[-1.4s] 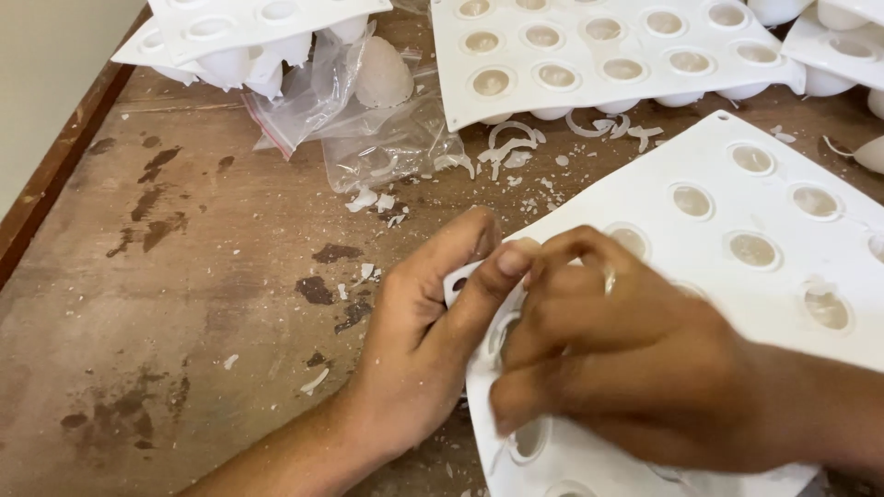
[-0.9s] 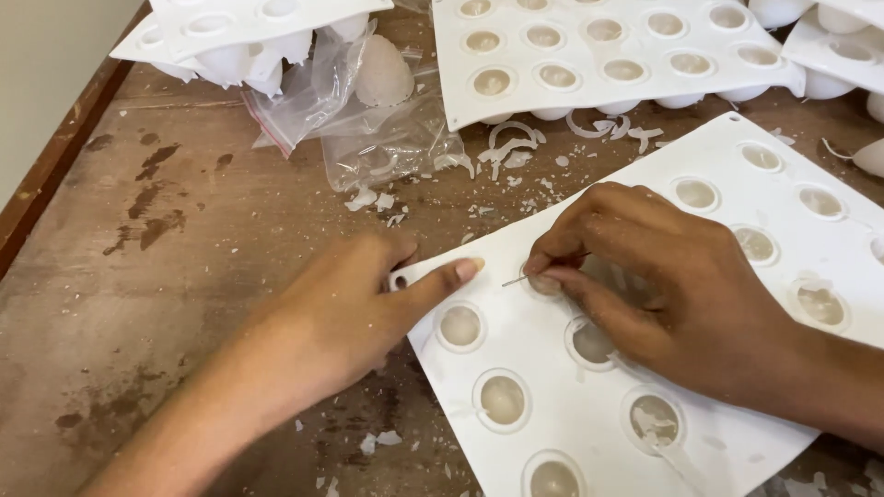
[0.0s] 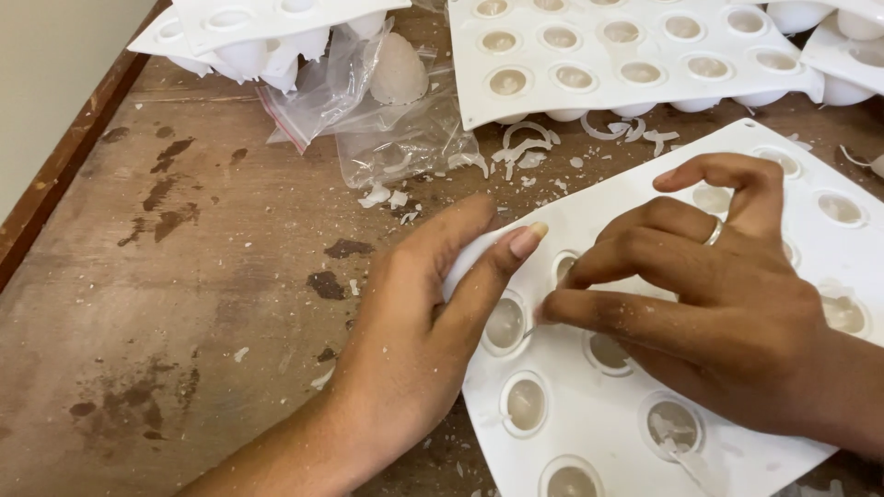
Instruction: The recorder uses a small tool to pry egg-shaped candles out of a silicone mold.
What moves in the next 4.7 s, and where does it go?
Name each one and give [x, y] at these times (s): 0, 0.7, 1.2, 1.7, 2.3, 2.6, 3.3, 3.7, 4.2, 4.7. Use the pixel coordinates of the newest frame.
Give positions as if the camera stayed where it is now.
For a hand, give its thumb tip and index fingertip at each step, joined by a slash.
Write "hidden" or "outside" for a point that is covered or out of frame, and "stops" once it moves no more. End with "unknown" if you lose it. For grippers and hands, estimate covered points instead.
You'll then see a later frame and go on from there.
white silicone candle mold: [674, 318] [670, 311] [677, 316] [678, 314] [679, 315] [685, 314] [683, 311] [681, 314] [667, 318] [653, 323]
thin metal needle: [533, 329] [521, 376] [566, 367] [537, 371] [523, 383] [537, 399] [553, 394] [585, 320] [581, 308] [595, 427]
left hand: [522, 246]/[517, 276] [488, 237]/[509, 293] [465, 245]/[512, 286] [483, 236]/[497, 285] [467, 232]/[512, 272] [464, 229]/[512, 268] [476, 227]/[504, 284] [508, 218]/[486, 278] [468, 310]/[435, 306] [529, 439]/[568, 301]
right hand: [586, 317]/[556, 304] [539, 388]/[539, 370] [539, 372]/[556, 361] [564, 408]/[559, 365] [542, 408]/[534, 386] [533, 400]/[536, 394] [551, 402]/[551, 390] [591, 326]/[582, 310] [600, 311]/[586, 299] [639, 433]/[621, 411]

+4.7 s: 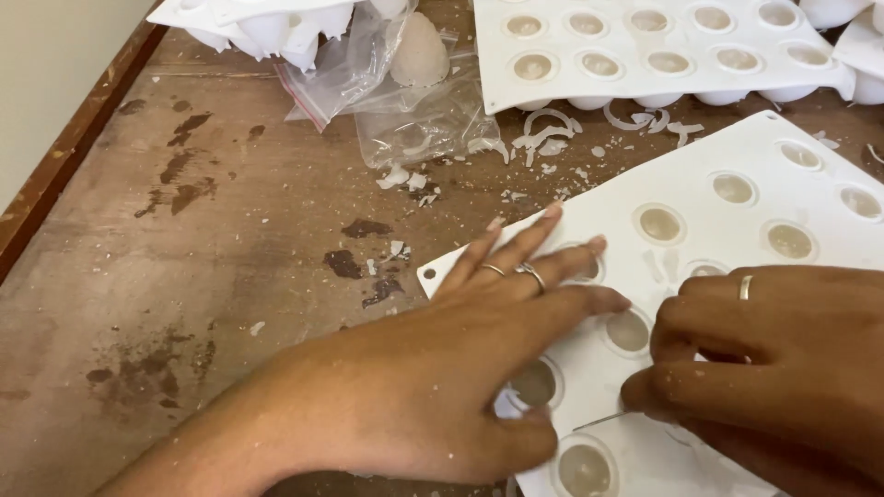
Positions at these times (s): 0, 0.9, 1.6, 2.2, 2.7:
white silicone candle mold: [684, 312] [683, 301] [670, 291] [676, 294] [682, 296]
thin metal needle: [615, 416] [624, 462] [610, 436] [598, 433] [608, 445]
left hand: [549, 424]/[594, 288] outside/[634, 302] [553, 495]/[636, 289] outside/[645, 290] outside/[647, 290]
right hand: [659, 424]/[642, 401] [658, 478]/[648, 447] [674, 492]/[629, 421] [673, 476]/[620, 419] [688, 482]/[629, 426]

